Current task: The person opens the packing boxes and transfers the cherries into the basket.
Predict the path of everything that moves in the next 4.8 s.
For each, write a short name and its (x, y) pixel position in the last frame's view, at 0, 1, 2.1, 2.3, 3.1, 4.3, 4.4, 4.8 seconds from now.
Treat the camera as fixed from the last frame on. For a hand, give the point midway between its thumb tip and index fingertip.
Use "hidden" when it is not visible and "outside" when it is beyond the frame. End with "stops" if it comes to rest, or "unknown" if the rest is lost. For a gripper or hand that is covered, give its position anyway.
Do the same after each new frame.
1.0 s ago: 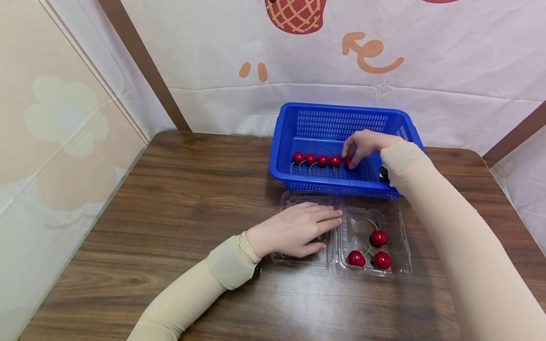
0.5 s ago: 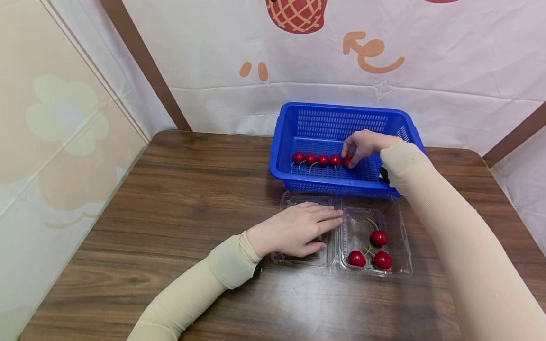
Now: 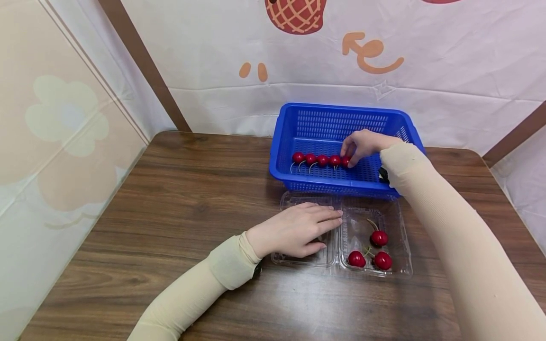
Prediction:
right hand: (335, 161) (335, 154) (344, 140) (347, 140) (355, 150) (369, 175) (370, 177) (373, 186)

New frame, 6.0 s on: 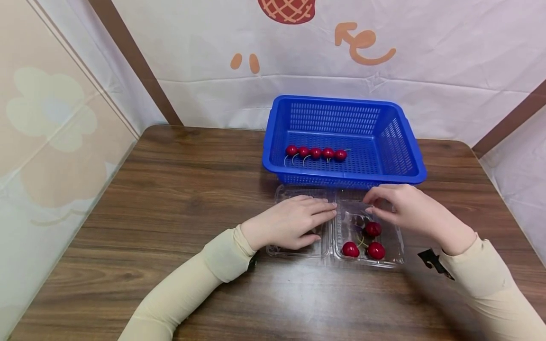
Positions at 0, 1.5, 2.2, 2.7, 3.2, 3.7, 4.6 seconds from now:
red cherry: (373, 229) (373, 226) (366, 220) (363, 219) (362, 220) (362, 219) (370, 206)
right hand: (355, 209) (356, 225) (349, 221) (346, 221) (347, 222) (347, 220) (354, 209)

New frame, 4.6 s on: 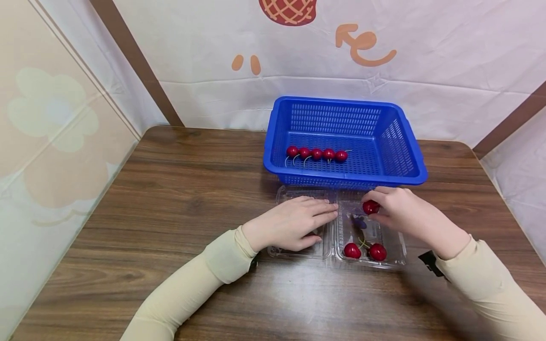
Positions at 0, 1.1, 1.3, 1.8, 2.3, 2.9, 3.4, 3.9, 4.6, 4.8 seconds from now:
red cherry: (371, 207) (376, 200) (377, 201) (377, 197) (378, 182) (377, 171) (375, 162) (372, 148) (367, 139) (366, 138)
right hand: (355, 210) (360, 203) (360, 205) (358, 201) (361, 186) (361, 175) (359, 166) (356, 152) (352, 142) (352, 141)

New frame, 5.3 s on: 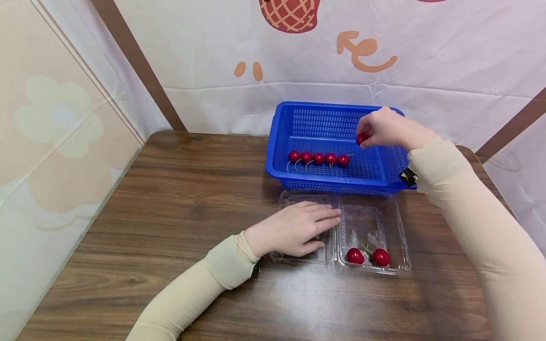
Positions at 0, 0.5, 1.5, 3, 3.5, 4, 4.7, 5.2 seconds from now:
red cherry: (363, 139) (358, 142) (354, 145) (353, 160) stops
right hand: (348, 143) (345, 143) (342, 147) (341, 160) (341, 161) (341, 161) (343, 156) (350, 145)

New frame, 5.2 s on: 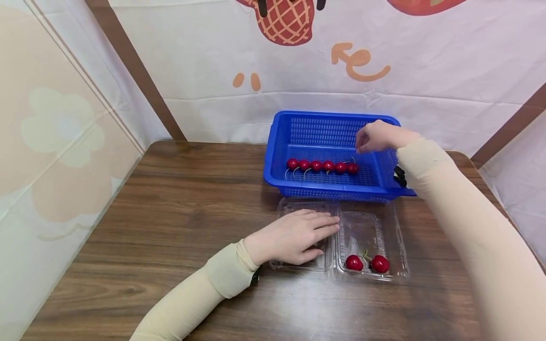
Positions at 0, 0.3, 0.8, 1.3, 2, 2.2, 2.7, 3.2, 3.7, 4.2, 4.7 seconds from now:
right hand: (347, 151) (352, 145) (360, 149) (363, 161) (363, 186) (362, 193) (362, 208) (358, 225) (350, 241) (345, 253) (344, 262)

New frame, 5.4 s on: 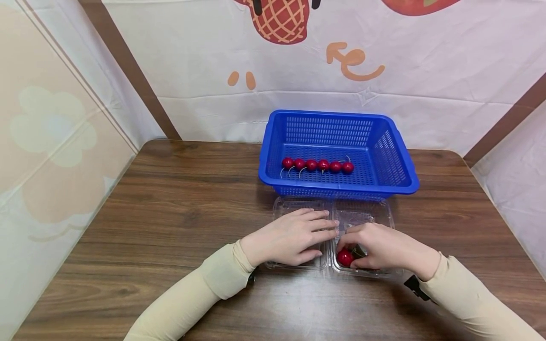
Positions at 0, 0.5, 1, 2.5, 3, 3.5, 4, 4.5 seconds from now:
red cherry: (345, 258) (344, 253) (349, 248) (368, 223) (370, 211) (374, 199) (368, 182) (368, 173)
right hand: (333, 259) (333, 252) (337, 249) (356, 226) (358, 215) (360, 202) (356, 185) (355, 175)

